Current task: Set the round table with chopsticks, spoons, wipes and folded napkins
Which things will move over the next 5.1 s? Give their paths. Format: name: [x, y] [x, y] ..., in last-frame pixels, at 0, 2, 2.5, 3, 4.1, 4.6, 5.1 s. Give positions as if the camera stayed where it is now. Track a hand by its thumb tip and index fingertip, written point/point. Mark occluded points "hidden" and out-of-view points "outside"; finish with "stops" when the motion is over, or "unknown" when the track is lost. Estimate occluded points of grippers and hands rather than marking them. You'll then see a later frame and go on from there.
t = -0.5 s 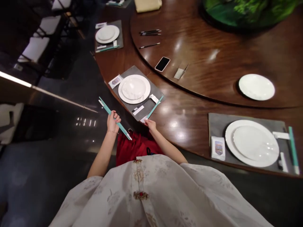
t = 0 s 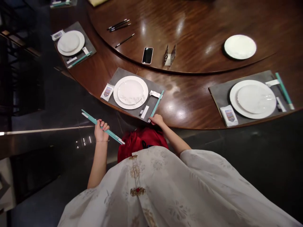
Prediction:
bundle of teal chopsticks: [103, 127] [70, 71] [131, 127] outside hidden hidden hidden
bundle of black chopsticks: [119, 25] [98, 57] [140, 120] outside hidden hidden hidden
left hand: [100, 117]/[101, 121] [67, 61]/[75, 68] [146, 122]/[140, 126] outside unknown

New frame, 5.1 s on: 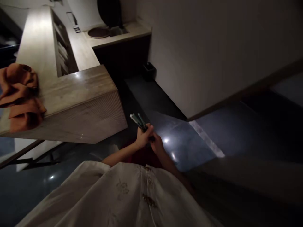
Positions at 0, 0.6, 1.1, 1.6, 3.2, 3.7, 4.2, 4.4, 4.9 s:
bundle of teal chopsticks: [140, 123] [148, 64] [140, 51] [125, 54] [125, 80] stops
bundle of black chopsticks: [143, 127] [154, 77] [147, 57] [130, 58] [125, 90] stops
red wooden drawer: hidden hidden hidden [116, 91] hidden [127, 81] stops
left hand: [152, 126]/[147, 133] [124, 72]/[125, 73] [112, 78]/[113, 80] [112, 80]/[113, 81] unknown
right hand: [152, 125]/[150, 130] [149, 71]/[153, 75] [146, 53]/[148, 54] [131, 52]/[133, 53] [118, 75]/[118, 76] unknown

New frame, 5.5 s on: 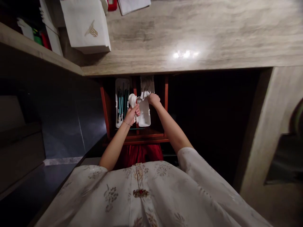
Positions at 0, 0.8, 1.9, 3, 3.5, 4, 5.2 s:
bunch of white spoons: [134, 104] [133, 104] [137, 102] [127, 105] [129, 104] [135, 100] [108, 107]
left hand: [140, 103]/[136, 108] [139, 102]/[136, 107] [141, 100]/[142, 102] [133, 104]/[131, 107] [137, 104]/[133, 105] [140, 99]/[140, 100] [114, 106]/[112, 107]
right hand: [148, 98]/[150, 97] [158, 99]/[158, 99] [148, 114]/[147, 115] unknown

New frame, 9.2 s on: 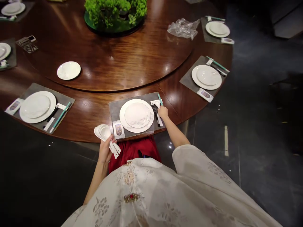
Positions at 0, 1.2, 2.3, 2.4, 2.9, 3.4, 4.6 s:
bunch of white spoons: [106, 137] [18, 175] outside outside outside outside outside
white ceramic spoon: hidden [61, 141] [76, 109] [71, 107] stops
white ceramic spoon: hidden hidden hidden hidden hidden outside [20, 64]
left hand: [114, 136]/[110, 135] [20, 170]/[25, 169] outside outside outside outside outside
right hand: [159, 109]/[161, 109] [37, 151]/[41, 150] [53, 110]/[59, 107] [42, 108]/[49, 105] outside outside outside

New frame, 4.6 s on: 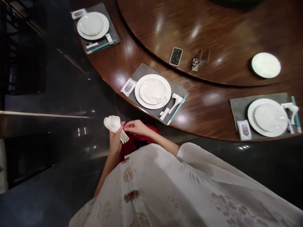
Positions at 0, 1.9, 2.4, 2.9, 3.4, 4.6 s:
bunch of white spoons: [116, 127] outside outside outside outside outside
left hand: [123, 126]/[117, 119] [30, 1]/outside outside outside outside outside

